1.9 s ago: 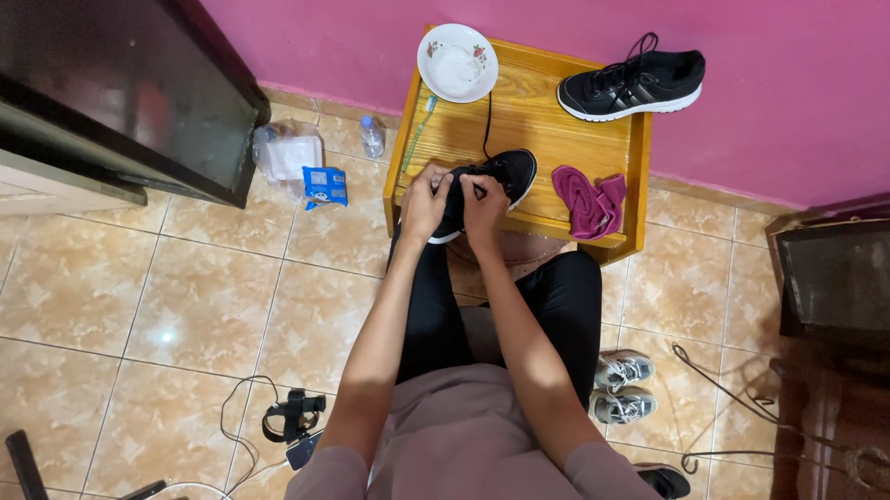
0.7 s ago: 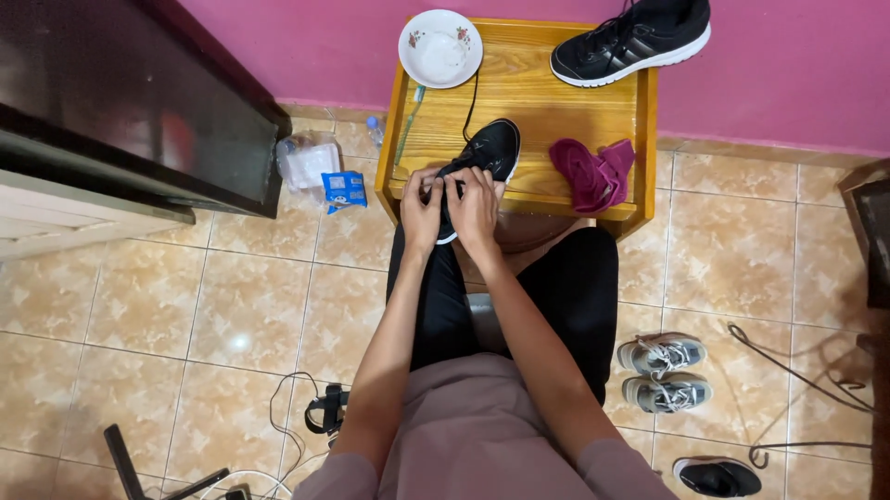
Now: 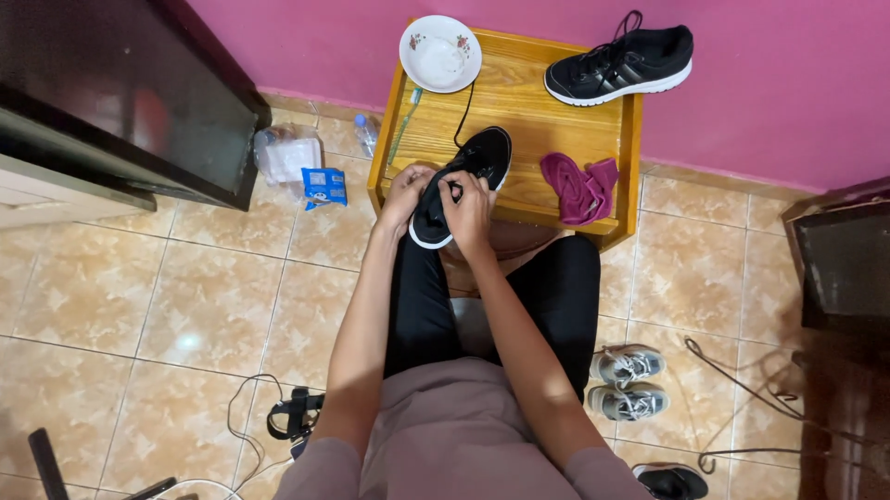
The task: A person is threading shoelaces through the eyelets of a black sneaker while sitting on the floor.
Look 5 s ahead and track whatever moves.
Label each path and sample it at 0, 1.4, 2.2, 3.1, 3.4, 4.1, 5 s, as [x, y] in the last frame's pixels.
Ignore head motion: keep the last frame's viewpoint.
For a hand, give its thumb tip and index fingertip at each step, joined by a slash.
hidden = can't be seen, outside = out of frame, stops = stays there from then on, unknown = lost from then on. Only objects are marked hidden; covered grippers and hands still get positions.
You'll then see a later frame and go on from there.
black sneaker with white sole: [464, 175] [465, 176] [463, 182] [457, 188] [456, 186] [451, 195] [450, 192]
black shoelace: [462, 157] [457, 162] [458, 167] [458, 169] [507, 170] [430, 151] [459, 150]
left hand: [432, 173]/[435, 171] [435, 179]/[433, 174] [432, 182]/[439, 177] [435, 192]/[440, 165] [438, 190]/[437, 165] [439, 176]/[437, 179] [434, 172]/[434, 168]
right hand: [438, 185]/[443, 183] [442, 190]/[445, 185] [443, 192]/[445, 190] [476, 181]/[470, 187] [632, 165]/[628, 168] [420, 111]/[417, 92] [482, 137]/[479, 128]

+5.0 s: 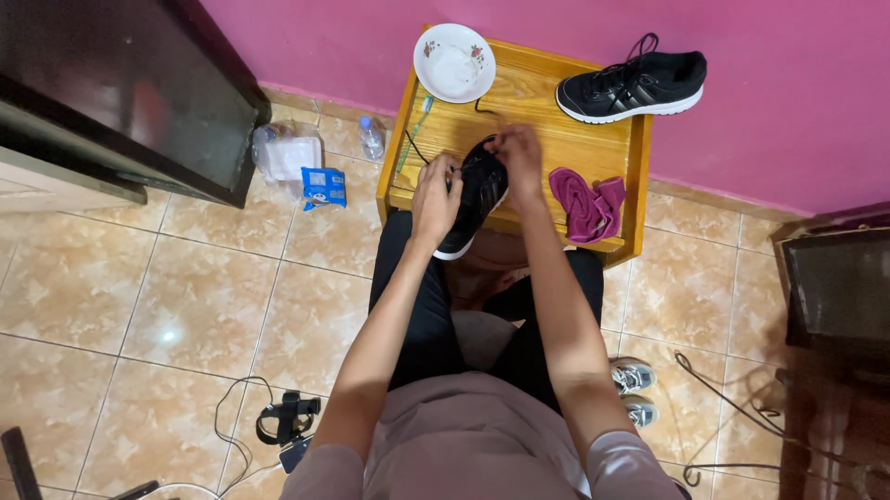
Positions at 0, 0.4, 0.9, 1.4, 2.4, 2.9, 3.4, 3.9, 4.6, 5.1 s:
black sneaker with white sole: [473, 194] [473, 194] [514, 187] [514, 187] [479, 185] [483, 181] [485, 179] [486, 181] [499, 182] [497, 185]
black shoelace: [481, 153] [545, 159] [495, 178] [492, 167] [468, 186] [473, 187] [476, 188] [475, 187] [481, 193] [564, 225]
left hand: [456, 173]/[456, 170] [454, 174]/[454, 154] [487, 193]/[493, 196] [429, 144]/[432, 135] [477, 214]/[474, 211] [479, 217]/[477, 216] [480, 217]/[479, 215] [475, 215]/[483, 211] [486, 223]/[487, 200] [486, 224]/[480, 201]
right hand: [505, 141]/[502, 132] [626, 135]/[620, 110] [480, 220]/[481, 220] [502, 215]/[510, 210] [482, 218]/[485, 214] [484, 218]/[487, 212] [481, 218]/[486, 212] [476, 217]/[486, 206] [497, 209]/[495, 206] [704, 237]/[704, 236]

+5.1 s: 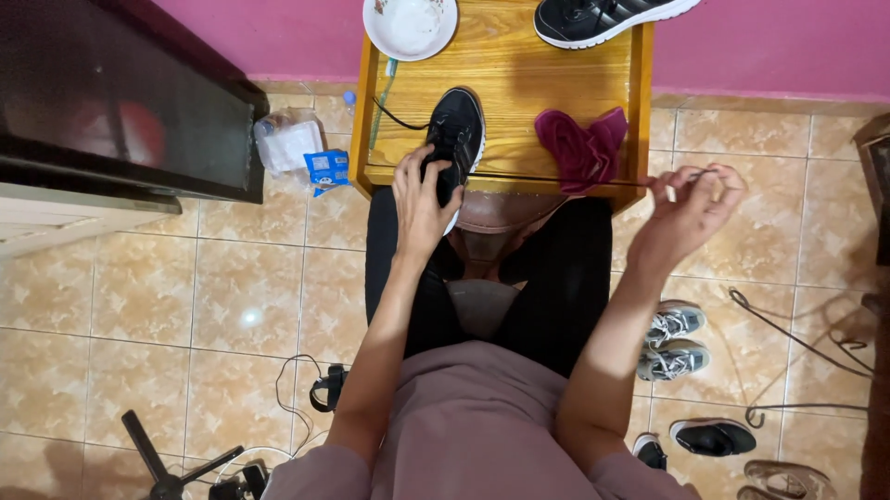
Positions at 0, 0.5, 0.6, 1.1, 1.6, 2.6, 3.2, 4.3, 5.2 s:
black sneaker with white sole: [451, 150] [448, 147] [450, 147] [452, 149] [452, 152] [446, 158] [448, 167] [468, 158] [468, 158]
black shoelace: [542, 179] [478, 185] [467, 175] [451, 160] [449, 158] [412, 158] [435, 148] [435, 178] [477, 60]
left hand: [460, 191]/[447, 168] [461, 179]/[441, 174] [457, 178]/[442, 170] [451, 180]/[445, 173] [449, 182]/[446, 174] [354, 134]/[357, 138] [412, 140]/[415, 118] [385, 92]/[410, 66] [468, 67]/[463, 1]
right hand: [712, 169]/[709, 168] [535, 178]/[529, 164] [495, 188]/[488, 173] [461, 182]/[455, 178] [458, 176]/[451, 176] [441, 192]/[447, 169] [463, 186]/[460, 170] [478, 102]/[477, 138] [486, 43]/[459, 24]

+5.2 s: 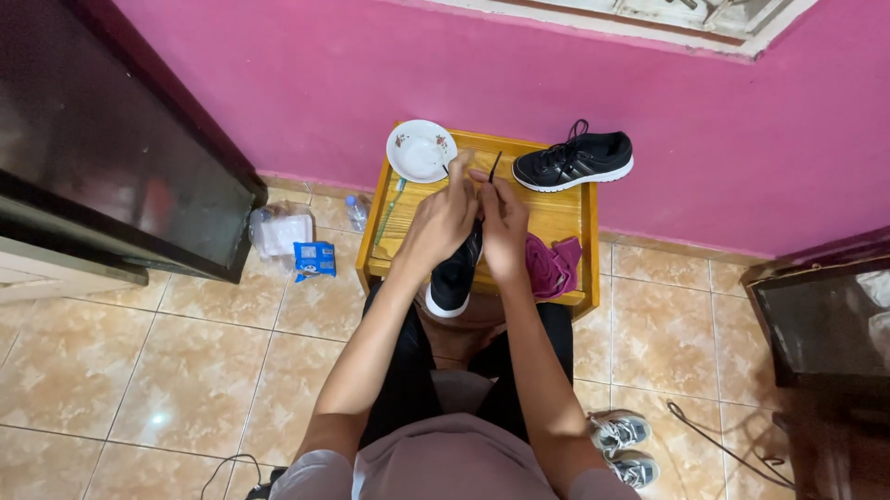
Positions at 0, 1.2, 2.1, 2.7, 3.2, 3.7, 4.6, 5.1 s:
black shoelace: [480, 194] [472, 207] [478, 210] [482, 218] [477, 235] [481, 233] [451, 253] [451, 257]
left hand: [474, 198]/[474, 159] [465, 211]/[461, 197] [477, 210]/[478, 205] [478, 209]/[475, 212] [478, 239]/[488, 221] [480, 240]/[465, 237] [348, 230]/[338, 225] [447, 264]/[446, 247]
right hand: [487, 185]/[469, 172] [474, 209]/[460, 226] [484, 213]/[468, 208] [486, 212]/[478, 238] [484, 228]/[478, 219] [492, 231]/[489, 221] [529, 270]/[531, 263] [456, 265]/[458, 252]

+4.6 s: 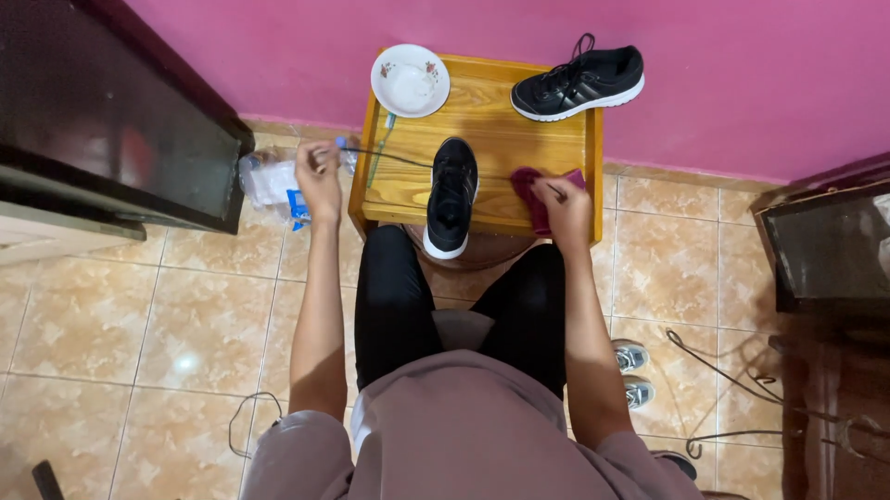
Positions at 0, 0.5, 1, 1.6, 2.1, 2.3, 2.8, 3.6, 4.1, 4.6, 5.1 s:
black shoelace: [451, 171] [450, 177] [454, 178] [452, 181] [448, 172] [452, 170] [455, 170] [461, 158] [456, 160] [461, 156] [459, 163]
left hand: [339, 148]/[327, 143] [446, 185]/[445, 167] [443, 186]/[447, 180] [439, 181]/[431, 180] [424, 158]/[424, 175] [439, 155]/[445, 160] [450, 164]/[454, 157] [454, 162]/[463, 149] [456, 161]/[450, 151] [464, 162]/[453, 143] [458, 183]/[458, 174]
right hand: [532, 187]/[535, 180] [456, 185]/[457, 171] [467, 185]/[468, 186] [470, 183]/[473, 186] [477, 173]/[476, 180] [476, 158]/[470, 168] [469, 155]/[463, 159] [466, 160]/[466, 147] [464, 158]/[479, 149] [460, 155]/[463, 152] [461, 155]/[461, 149]

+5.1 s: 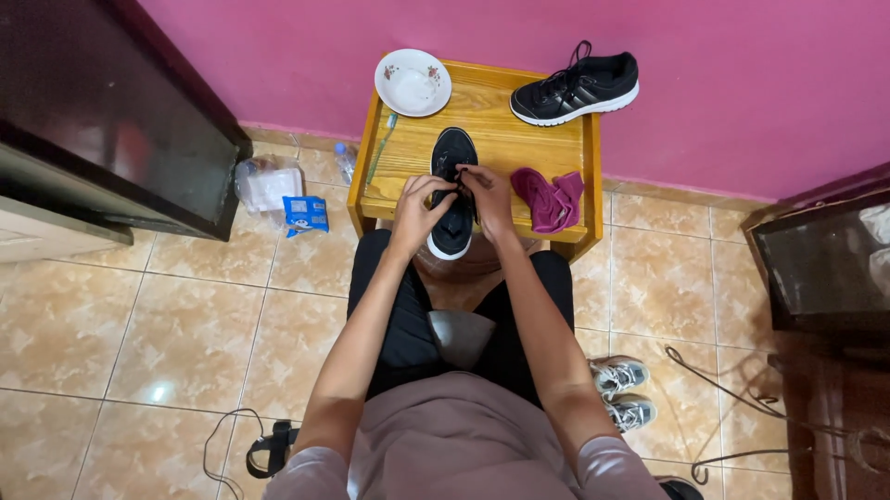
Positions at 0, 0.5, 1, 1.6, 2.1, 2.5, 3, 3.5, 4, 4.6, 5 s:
left hand: [457, 198]/[457, 189] [451, 188]/[448, 185] [455, 193]/[457, 187] [459, 194]/[456, 183] [459, 186]/[453, 172] [441, 160]/[437, 151] [468, 164]/[470, 146] [439, 195]/[444, 179] [440, 171]/[444, 167] [464, 188]/[455, 175] [425, 174]/[435, 165]
right hand: [459, 172]/[459, 166] [456, 176]/[457, 171] [462, 175]/[461, 171] [458, 185]/[458, 177] [463, 177]/[463, 170] [461, 193]/[461, 188] [477, 204]/[472, 180] [458, 182]/[452, 170] [463, 186]/[464, 175] [463, 183]/[468, 179] [467, 176]/[469, 177]

